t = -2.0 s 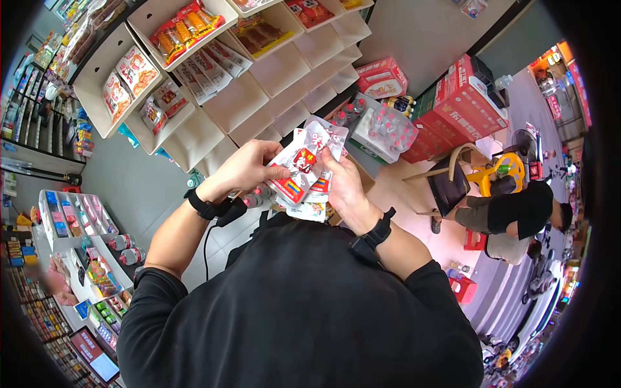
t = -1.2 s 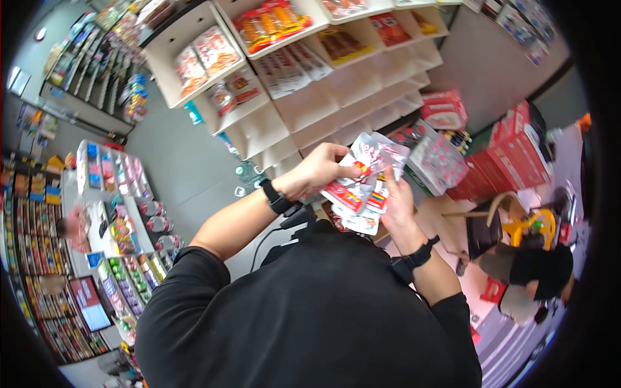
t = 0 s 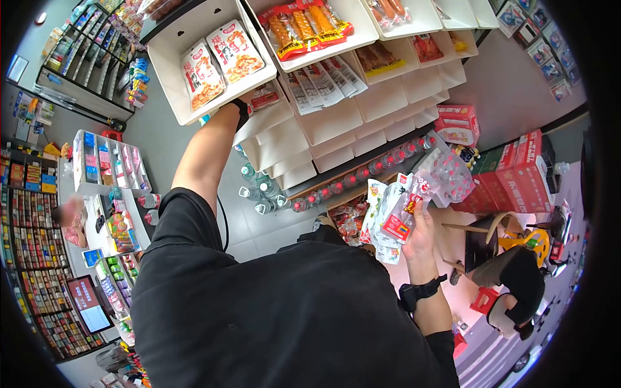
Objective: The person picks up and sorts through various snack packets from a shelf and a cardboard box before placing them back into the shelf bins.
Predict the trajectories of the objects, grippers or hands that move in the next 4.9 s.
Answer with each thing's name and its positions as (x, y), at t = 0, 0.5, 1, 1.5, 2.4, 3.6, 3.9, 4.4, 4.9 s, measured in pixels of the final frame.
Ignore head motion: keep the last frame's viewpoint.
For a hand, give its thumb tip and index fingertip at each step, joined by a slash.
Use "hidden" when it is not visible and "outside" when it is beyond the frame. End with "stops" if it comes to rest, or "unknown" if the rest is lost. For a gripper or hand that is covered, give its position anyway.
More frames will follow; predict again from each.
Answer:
red and silver snack packets: (404, 208) (406, 213) (379, 192) hidden hidden (236, 102) stops
white and green seaweed packet: hidden hidden (402, 215) (402, 217) (402, 221) (434, 224) (419, 228) (431, 224) (441, 211)
bunch of white and green seaweed packets: (377, 223) (381, 246) (388, 235) (388, 233) (387, 230) (409, 238) (402, 237) (402, 236) (391, 251)
left hand: (253, 80)/(247, 68) (365, 193)/(353, 183) (365, 187)/(360, 178) (233, 88)/(222, 71) (241, 108)/(238, 104) (411, 239)/(414, 223) (407, 229)/(410, 211) (411, 237)/(408, 207) (406, 238)/(411, 219)

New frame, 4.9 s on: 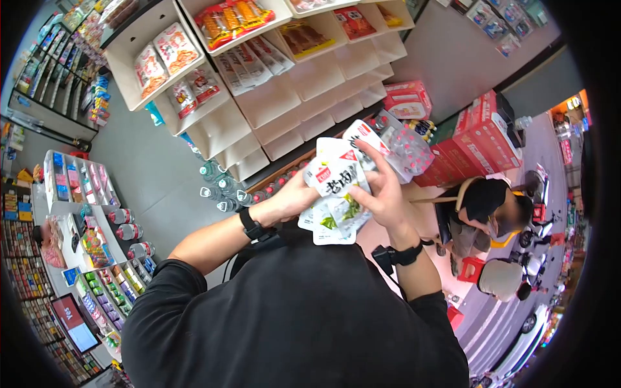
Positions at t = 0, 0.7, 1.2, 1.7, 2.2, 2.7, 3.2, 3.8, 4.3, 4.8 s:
white and green seaweed packet: (365, 145) (371, 179) (357, 201) (382, 168) (383, 179) (416, 208) (432, 194) (425, 179) (423, 98) (402, 66)
white and green seaweed packet: (338, 189) (329, 209) (325, 213) (326, 213) (327, 211) (367, 215) (396, 227) (374, 247) (413, 192) (417, 194)
bunch of white and green seaweed packets: (327, 199) (316, 213) (319, 200) (322, 185) (328, 186) (362, 197) (387, 209) (363, 234) (402, 181) (403, 185)
left hand: (337, 181)/(342, 166) (334, 205)/(340, 177) (334, 203)/(340, 182) (329, 199)/(331, 183) (329, 203)/(332, 185) (365, 200)/(357, 193) (395, 214)/(383, 206) (371, 237)/(359, 225) (411, 181)/(391, 178) (412, 185)/(394, 186)
right hand: (354, 190)/(362, 142) (368, 206)/(371, 144) (370, 210)/(360, 159) (394, 162)/(393, 142) (388, 179)/(387, 167) (415, 202)/(412, 196) (429, 194)/(424, 183) (423, 174)/(416, 169) (422, 102)/(419, 96) (404, 65)/(402, 62)

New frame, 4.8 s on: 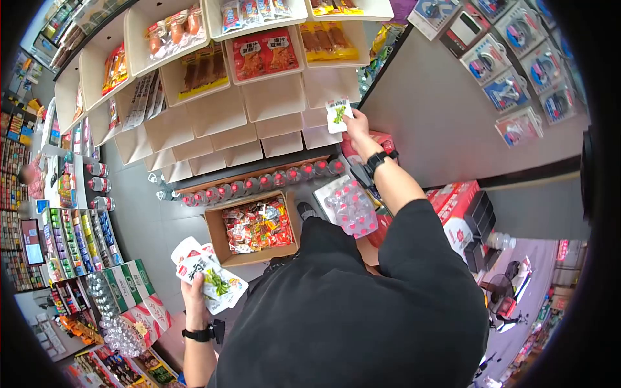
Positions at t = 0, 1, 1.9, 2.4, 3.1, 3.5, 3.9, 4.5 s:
white and green seaweed packet: (339, 115) (307, 89) (307, 82) stops
white and green seaweed packet: (213, 282) (229, 262) (245, 206) (271, 191) (332, 90) (324, 81) stops
white and green seaweed packet: hidden hidden hidden hidden (229, 245) (229, 261) (232, 263) (233, 244)
bunch of white and green seaweed packets: (199, 267) (215, 266) (231, 209) (257, 196) (223, 238) (224, 256) (227, 258) (228, 237)
left hand: (199, 273)/(197, 262) (214, 272)/(211, 267) (232, 213)/(226, 205) (267, 208)/(257, 189) (230, 240)/(223, 231) (229, 260)/(225, 256) (234, 263)/(227, 258) (237, 242)/(230, 235)
right hand: (342, 115)/(344, 110) (317, 98)/(310, 94) (280, 139)/(282, 138) (279, 197)/(283, 194) (339, 90)/(342, 89) (331, 87)/(333, 86) (327, 88)/(324, 82) (314, 103)/(313, 99)

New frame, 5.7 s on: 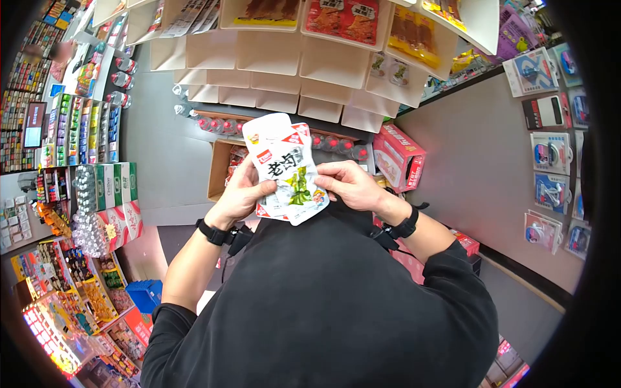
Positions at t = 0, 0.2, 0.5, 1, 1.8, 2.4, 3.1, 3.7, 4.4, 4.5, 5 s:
white and green seaweed packet: (293, 179) (311, 163) (389, 100) (389, 71) (389, 69) (389, 69) hidden hidden hidden hidden hidden
white and green seaweed packet: hidden (276, 170) (248, 178) (236, 177) (256, 149) (334, 125) (380, 70) (381, 67) (380, 66) (380, 66) hidden
white and green seaweed packet: hidden hidden hidden hidden hidden (293, 167) (231, 198) (233, 206) (302, 161) (313, 152) (405, 81)
bunch of white and green seaweed packets: (275, 160) (264, 162) (230, 185) (223, 208) (242, 181) (280, 144) (212, 183) (212, 191) (268, 149) (261, 152) (221, 196)
left hand: (276, 185)/(274, 148) (269, 183)/(263, 150) (233, 197)/(225, 175) (227, 216)/(216, 205) (247, 191)/(235, 174) (290, 162)/(281, 141) (225, 194)/(214, 184) (227, 203)/(215, 192) (282, 166)/(272, 144) (266, 165)/(258, 146) (224, 200)/(216, 190)
right hand: (315, 179)/(303, 179) (332, 164)/(325, 166) (396, 106)/(392, 107) (394, 70)/(397, 68) (367, 86)/(368, 85) (326, 162)/(320, 157) (379, 63)/(382, 66) (378, 67)/(388, 58) (313, 167)/(311, 160) (325, 157)/(322, 148) (413, 78)/(416, 79)

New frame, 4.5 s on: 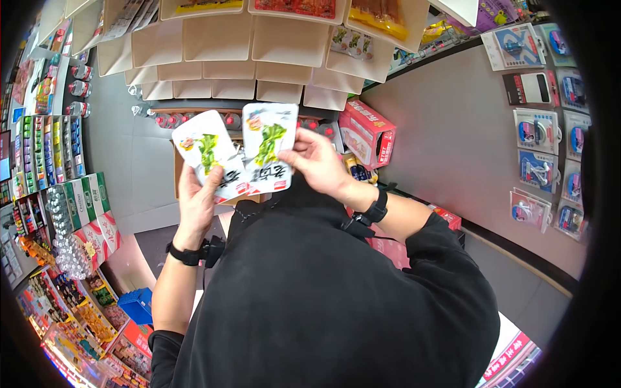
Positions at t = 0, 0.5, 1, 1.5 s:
white and green seaweed packet: (269, 147) (370, 55) (362, 48) (361, 45)
bunch of white and green seaweed packets: (211, 155) (180, 205) stops
left hand: (217, 169)/(207, 148) (183, 210)/(175, 199) (185, 216)/(178, 208) (183, 214)/(175, 205)
right hand: (282, 151)/(279, 140) (378, 52)/(381, 53) (370, 40)/(371, 37) (356, 50)/(367, 41)

